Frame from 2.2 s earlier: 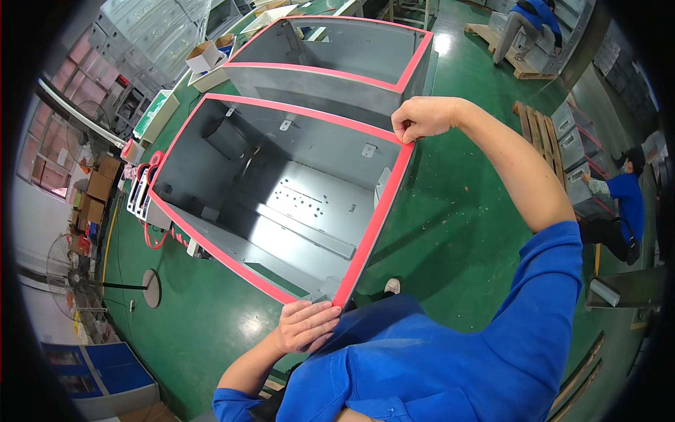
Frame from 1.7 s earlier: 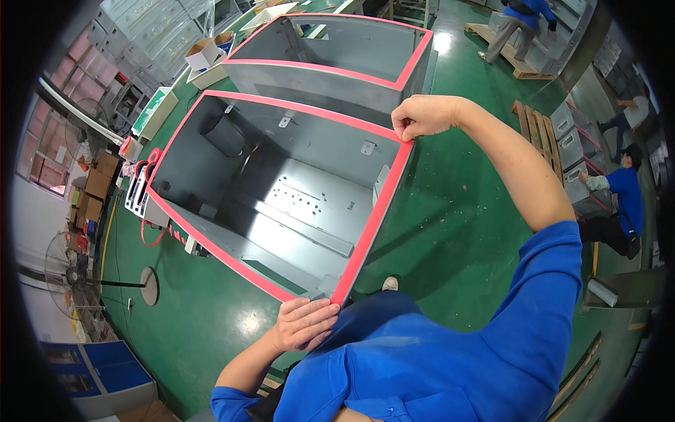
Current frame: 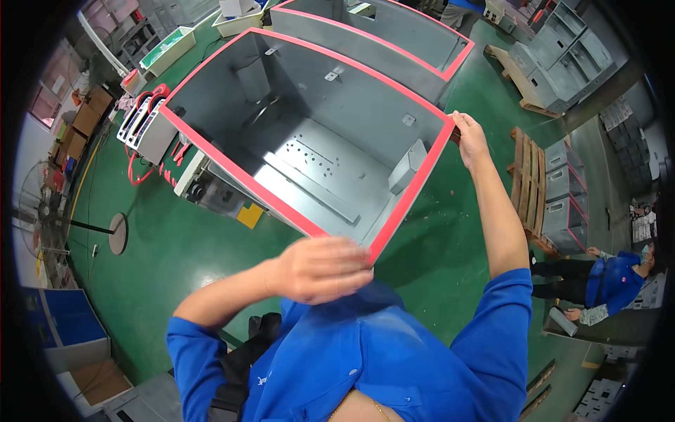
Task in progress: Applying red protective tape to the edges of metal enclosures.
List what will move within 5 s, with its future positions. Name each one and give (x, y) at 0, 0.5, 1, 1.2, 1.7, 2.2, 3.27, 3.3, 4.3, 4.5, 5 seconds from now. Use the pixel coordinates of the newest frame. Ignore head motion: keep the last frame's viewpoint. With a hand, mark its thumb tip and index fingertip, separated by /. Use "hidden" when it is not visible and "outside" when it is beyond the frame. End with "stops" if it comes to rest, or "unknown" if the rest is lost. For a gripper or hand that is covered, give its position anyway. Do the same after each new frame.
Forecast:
gray metal enclosure with red-taped rim: (308, 139) (308, 139) (308, 139) (308, 139) (308, 139) (308, 139) (312, 137) (312, 136) (298, 129) (305, 132) (303, 127)
strip of red tape: (416, 188) (412, 196) (413, 195) (413, 195) (413, 195) (413, 195) (421, 179) (422, 177) (391, 171) (393, 212) (375, 189)
left hand: (352, 276)/(367, 261) (405, 159)/(408, 164) (414, 176)/(421, 176) (412, 177)/(420, 178) (416, 179)/(418, 176) (395, 184)/(392, 162) (366, 283)/(375, 255) (366, 284)/(375, 256) (207, 158)/(206, 131) (191, 114)/(187, 91) (181, 108)/(182, 89)
right hand: (454, 112)/(448, 117) (459, 121)/(450, 121) (460, 162)/(453, 154) (456, 169)/(454, 156) (435, 185)/(427, 161) (425, 193)/(417, 171) (456, 136)/(456, 112) (455, 135)/(456, 112) (347, 246)/(400, 217) (406, 161)/(446, 149) (407, 167)/(448, 155)

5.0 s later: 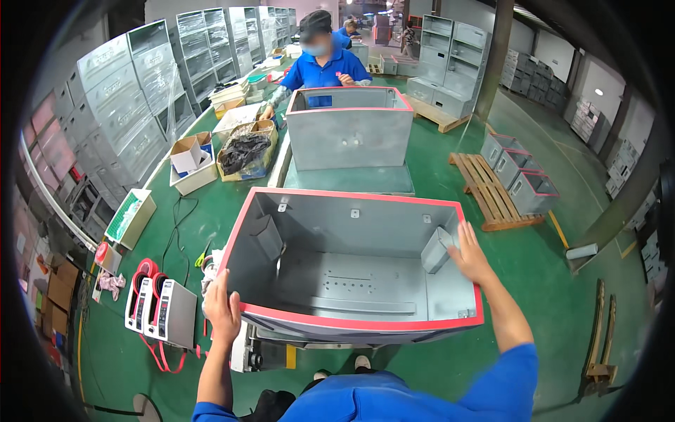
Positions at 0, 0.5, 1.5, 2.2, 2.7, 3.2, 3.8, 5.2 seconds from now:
gray metal enclosure with red-taped rim: (350, 264) (328, 257) (338, 171) (333, 194) stops
strip of red tape: (474, 274) (441, 241) (415, 140) (409, 150) hidden hidden hidden hidden
left hand: (234, 292)/(223, 272) (209, 293)/(207, 277) (249, 170)/(248, 172) (271, 343)/(271, 333) (196, 397)/(190, 397) outside unknown
right hand: (448, 250)/(462, 225) (497, 310)/(494, 294) (446, 169)/(443, 165) (351, 282)/(349, 277) (196, 415)/outside outside unknown

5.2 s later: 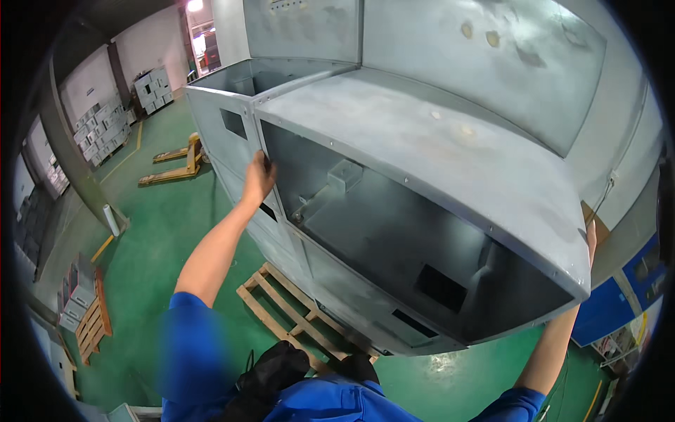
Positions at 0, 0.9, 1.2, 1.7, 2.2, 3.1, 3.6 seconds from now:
left hand: (273, 163)/(265, 163) (295, 266)/(296, 249) (341, 337)/(345, 328) (504, 368)/(510, 363) (569, 239)/(572, 228) (560, 97)/(565, 84) (577, 105)/(578, 95)
right hand: (589, 223)/(571, 212) (588, 209)/(569, 204) (587, 210)/(570, 198) (549, 298)/(540, 288) (555, 255)/(550, 254) (530, 151)/(527, 153) (490, 101)/(486, 103)

